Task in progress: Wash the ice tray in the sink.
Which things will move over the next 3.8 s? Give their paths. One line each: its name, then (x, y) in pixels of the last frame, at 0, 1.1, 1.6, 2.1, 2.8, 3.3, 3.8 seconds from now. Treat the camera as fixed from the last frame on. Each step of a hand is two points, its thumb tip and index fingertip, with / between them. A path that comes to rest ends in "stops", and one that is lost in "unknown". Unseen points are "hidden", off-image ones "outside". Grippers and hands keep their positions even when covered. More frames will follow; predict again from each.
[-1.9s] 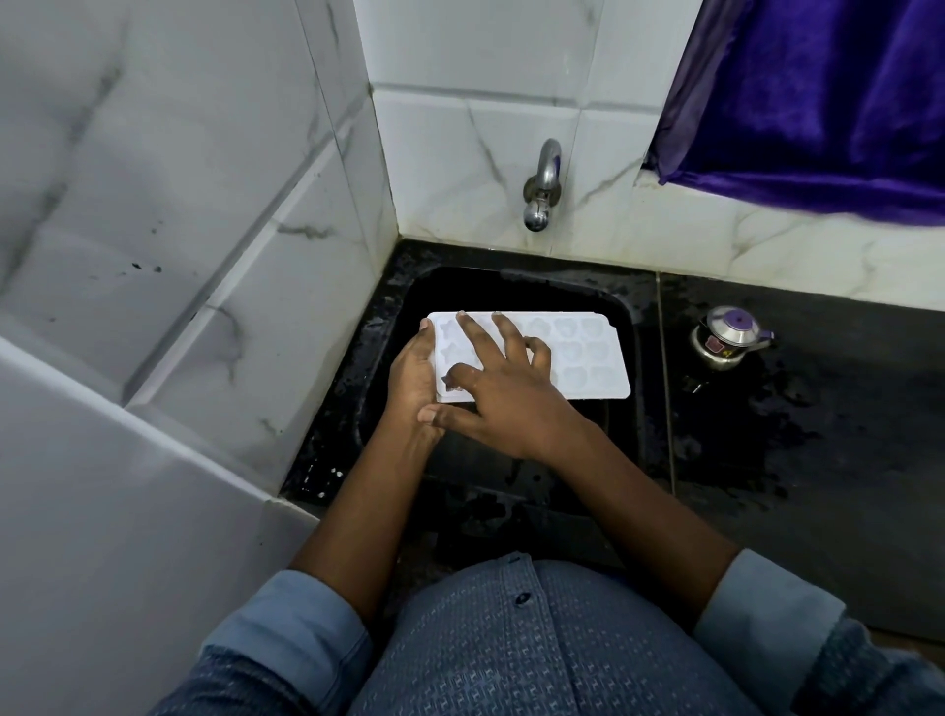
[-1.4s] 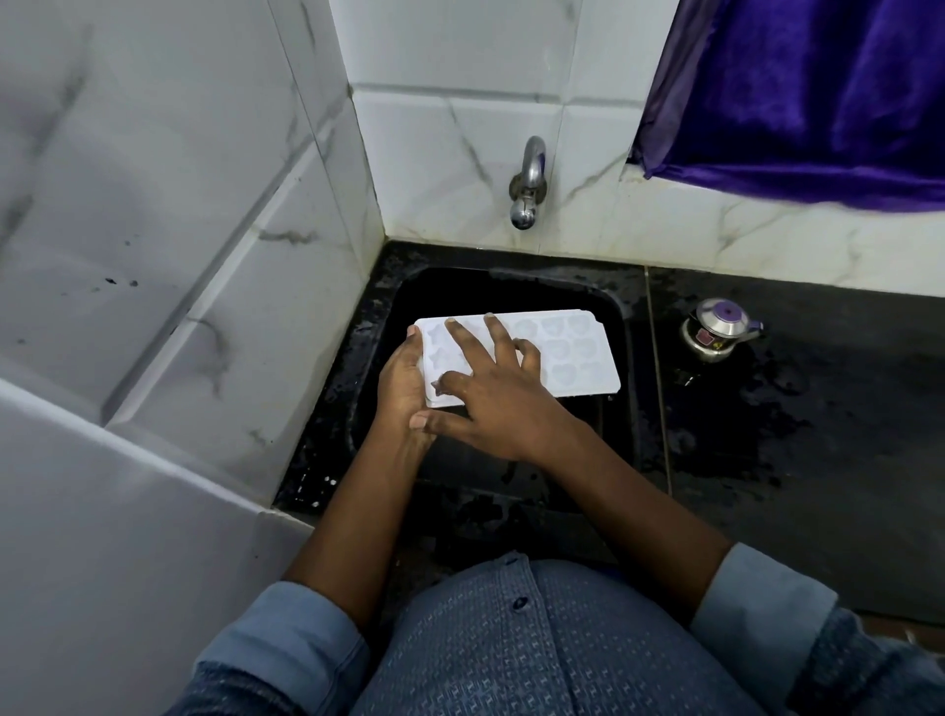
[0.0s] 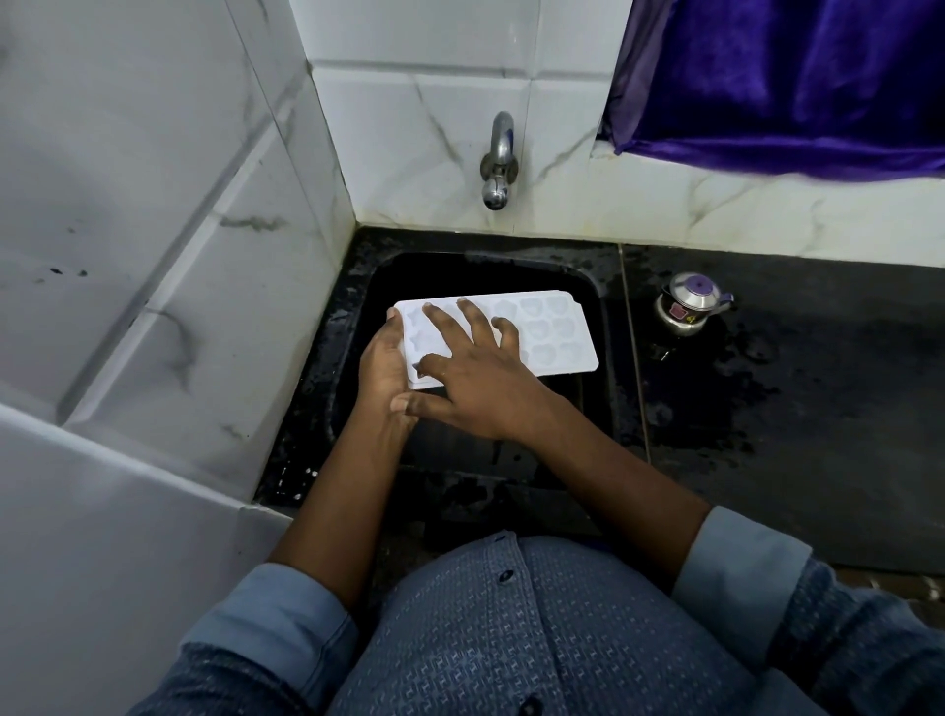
white plastic ice tray: (496, 338) (493, 338) (473, 334) (488, 331) (464, 318) (477, 257) (490, 211)
left hand: (402, 311)/(431, 321) (400, 309)/(428, 323) (375, 313)/(416, 319) (399, 306)/(424, 312) (373, 293)/(402, 300) (391, 248)/(412, 258) (383, 210)/(405, 201)
right hand: (395, 399)/(420, 376) (395, 401)/(417, 375) (440, 379)/(453, 356) (440, 347)/(483, 291) (517, 303)/(546, 292) (539, 245)/(545, 234) (569, 228)/(573, 209)

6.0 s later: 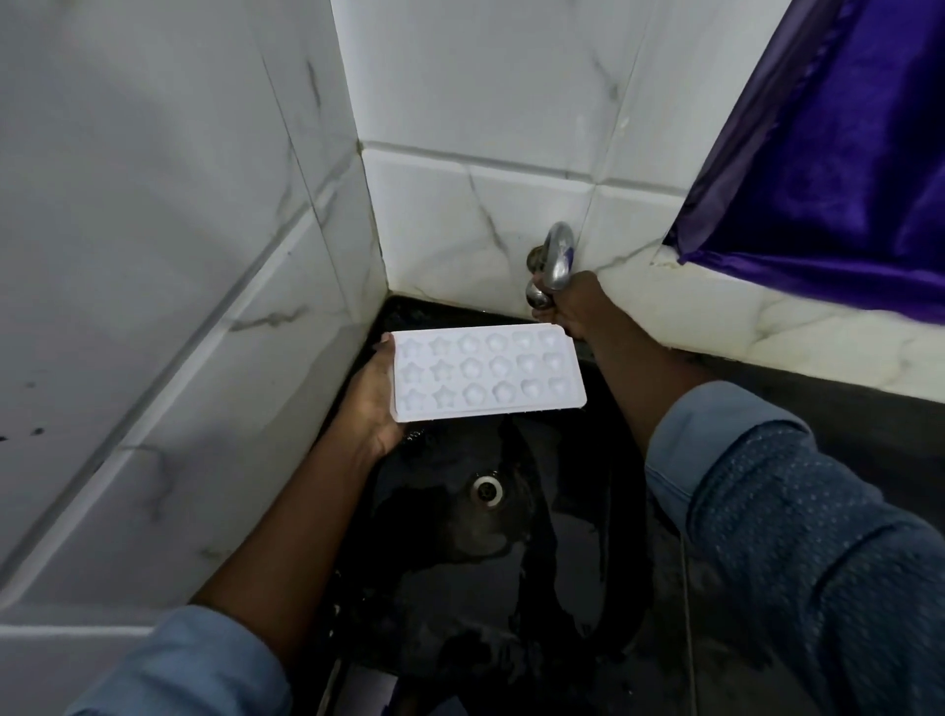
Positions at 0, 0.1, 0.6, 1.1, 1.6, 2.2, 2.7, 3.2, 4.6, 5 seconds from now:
white plastic ice tray: (486, 372) (488, 373) (502, 375) (504, 374) (577, 371) (542, 347) (468, 357) (523, 350) (476, 334) (471, 360)
left hand: (396, 337)/(435, 347) (396, 338)/(437, 348) (407, 340)/(447, 352) (411, 343)/(451, 354) (492, 347)/(530, 355) (456, 317)/(496, 330) (387, 340)/(417, 340) (436, 326)/(466, 336) (390, 323)/(414, 315) (382, 345)/(398, 341)
right hand: (545, 289)/(546, 290) (539, 291)/(541, 296) (547, 291)/(546, 310) (560, 280)/(560, 310) (661, 342)/(658, 344) (626, 323)/(622, 318) (545, 341)/(544, 333) (598, 336)/(599, 320) (563, 325)/(553, 310) (555, 346)/(549, 334)

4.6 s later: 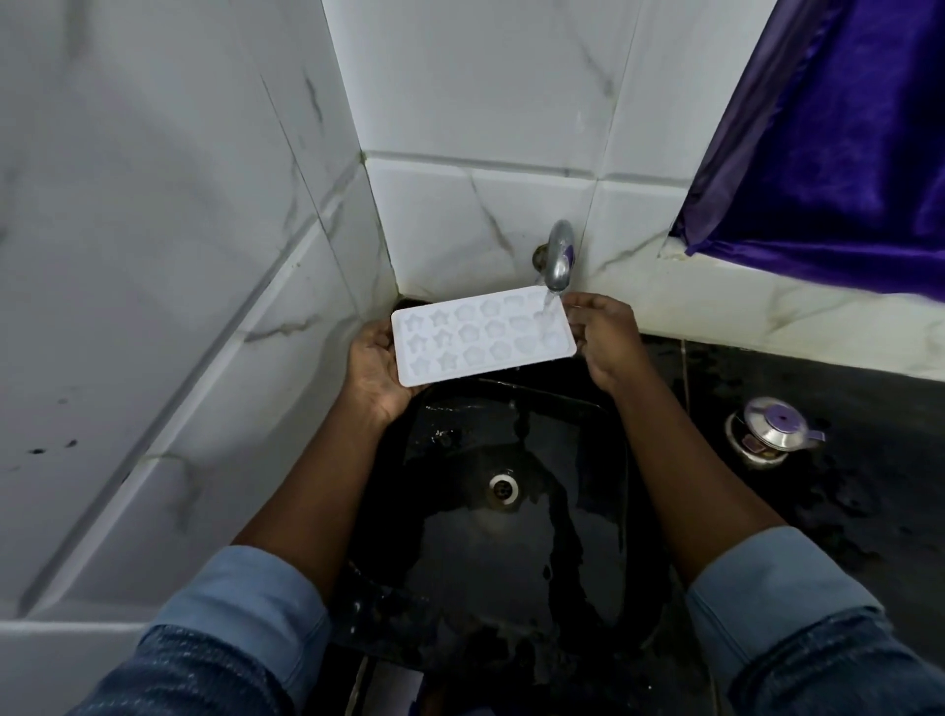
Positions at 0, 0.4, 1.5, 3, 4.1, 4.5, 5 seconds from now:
white plastic ice tray: (483, 335) (479, 360) (576, 345) (500, 407) (510, 393) (511, 388) (515, 383)
left hand: (398, 328)/(421, 319) (391, 349)/(407, 344) (496, 324)/(520, 328) (402, 388)/(469, 395) (410, 390)/(478, 398) (408, 385)/(485, 386) (422, 373)/(488, 380)
right hand: (569, 323)/(559, 308) (562, 344)/(556, 332) (652, 323)/(653, 317) (554, 382)/(563, 367) (472, 447)/(469, 388) (471, 444)/(476, 383) (461, 436)/(468, 376)

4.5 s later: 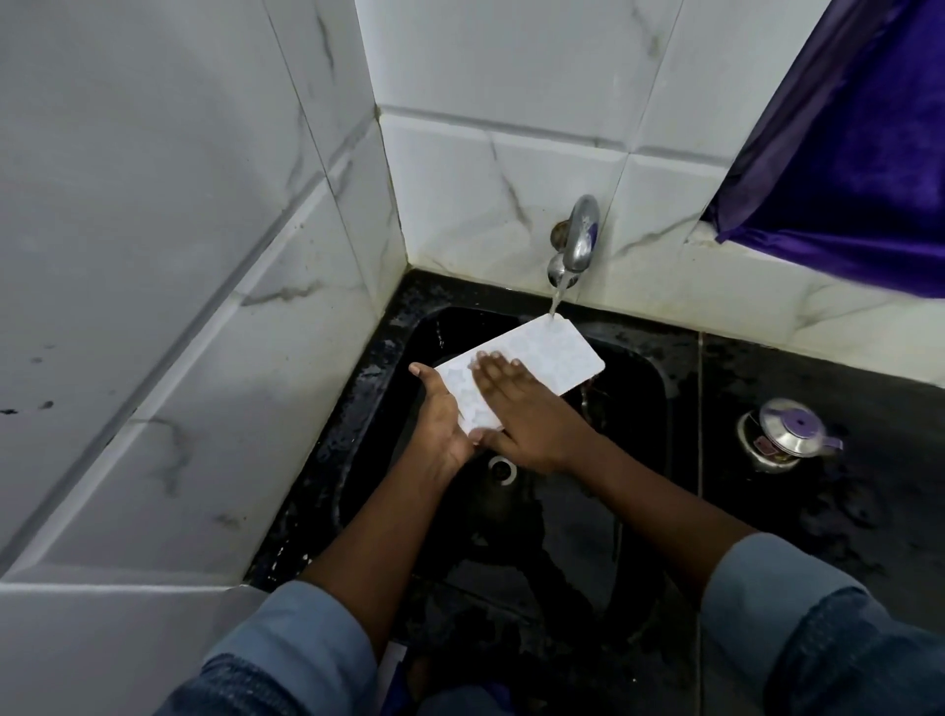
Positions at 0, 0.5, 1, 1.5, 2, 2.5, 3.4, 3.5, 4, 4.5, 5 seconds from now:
white plastic ice tray: (518, 372) (522, 367) (540, 368) (555, 366) (556, 375) (588, 386) (485, 380) (485, 378) (500, 377) (588, 384) (567, 371)
left hand: (412, 361)/(492, 367) (426, 350)/(494, 361) (464, 340)/(515, 354) (537, 342)/(560, 346) (491, 345)/(488, 344) (538, 353)/(535, 351) (432, 366)/(426, 368) (427, 367)/(425, 368) (430, 361)/(437, 360) (519, 365)/(510, 343) (501, 356)/(498, 338)
right hand: (472, 427)/(481, 363) (462, 418)/(474, 356) (483, 403)/(492, 348) (540, 358)/(534, 350) (594, 380)/(589, 372) (635, 395)/(649, 400) (535, 374)/(559, 367) (532, 371)/(555, 365) (547, 364)/(556, 367) (644, 375)/(661, 380) (627, 362)/(633, 366)

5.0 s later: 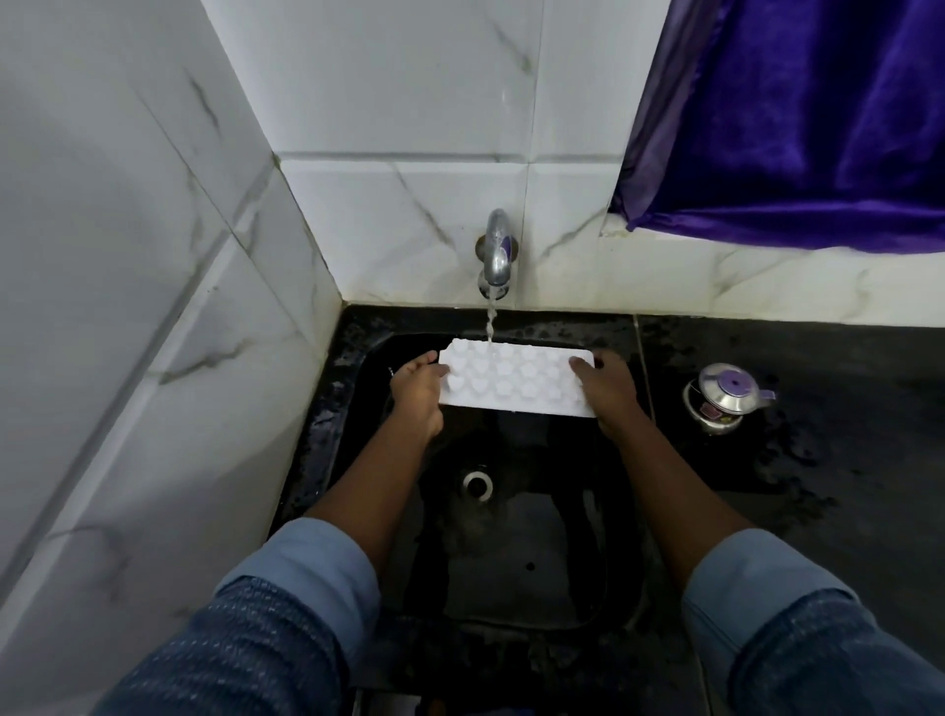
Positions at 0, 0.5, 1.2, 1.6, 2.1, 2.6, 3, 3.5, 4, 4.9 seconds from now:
white plastic ice tray: (517, 378) (435, 367) (480, 369) (534, 378) (487, 387) (436, 391) (440, 391) (502, 403) (482, 388) (518, 367)
left hand: (450, 376)/(444, 359) (350, 376)/(359, 372) (403, 375)/(385, 357) (459, 377)/(446, 357) (412, 394)/(415, 392) (366, 403)/(372, 402) (374, 377)/(375, 370) (491, 352)/(488, 350) (491, 353)/(497, 350) (421, 341)/(479, 364)
right hand: (572, 358)/(578, 360) (499, 349)/(494, 356) (547, 382)/(540, 374) (605, 410)/(595, 394) (553, 390)/(544, 374) (506, 383)/(497, 377) (506, 372)/(485, 393) (527, 386)/(516, 400) (497, 345)/(488, 353) (562, 342)/(602, 328)

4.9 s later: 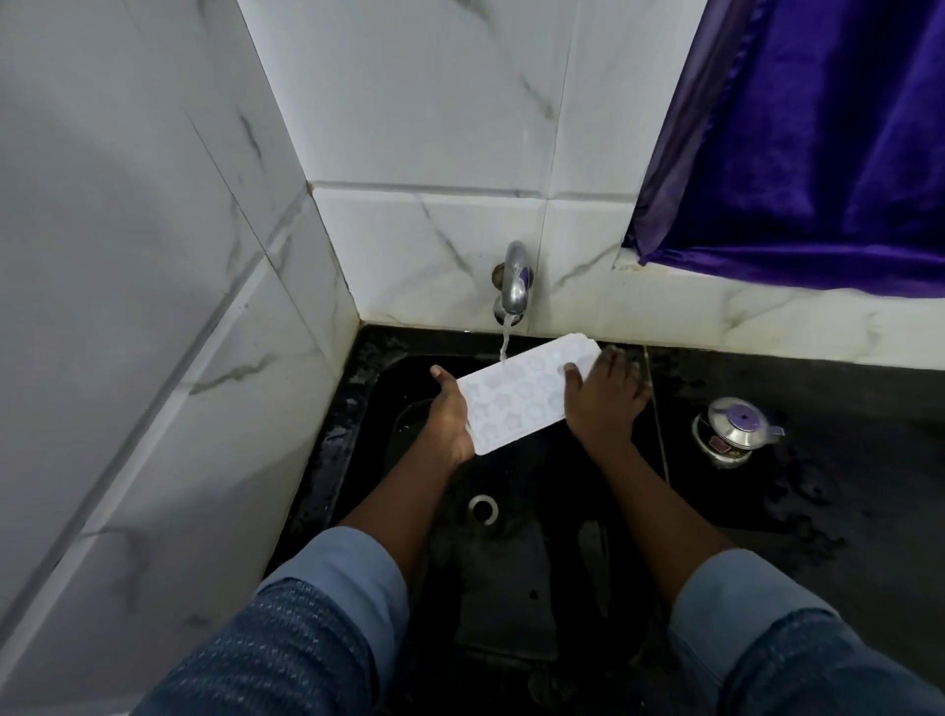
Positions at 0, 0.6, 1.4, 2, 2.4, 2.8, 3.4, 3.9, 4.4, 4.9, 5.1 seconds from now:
white plastic ice tray: (529, 393) (511, 391) (489, 387) (487, 401) (484, 404) (485, 410) (499, 406) (524, 394) (521, 398) (491, 392) (483, 386)
left hand: (436, 363)/(491, 388) (408, 380)/(476, 406) (388, 370)/(468, 388) (383, 372)/(470, 389) (375, 371)/(464, 392) (375, 378)/(466, 394) (396, 364)/(487, 385) (434, 351)/(510, 388) (429, 345)/(493, 385) (408, 366)/(436, 376) (401, 367)/(422, 368)
right hand: (573, 370)/(612, 358) (451, 456)/(446, 409) (439, 447)/(439, 393) (478, 398)/(498, 353) (481, 396)/(502, 351) (464, 429)/(477, 372) (479, 407)/(495, 366) (474, 436)/(469, 388) (578, 372)/(570, 373) (561, 379)/(557, 371) (558, 380)/(554, 369)

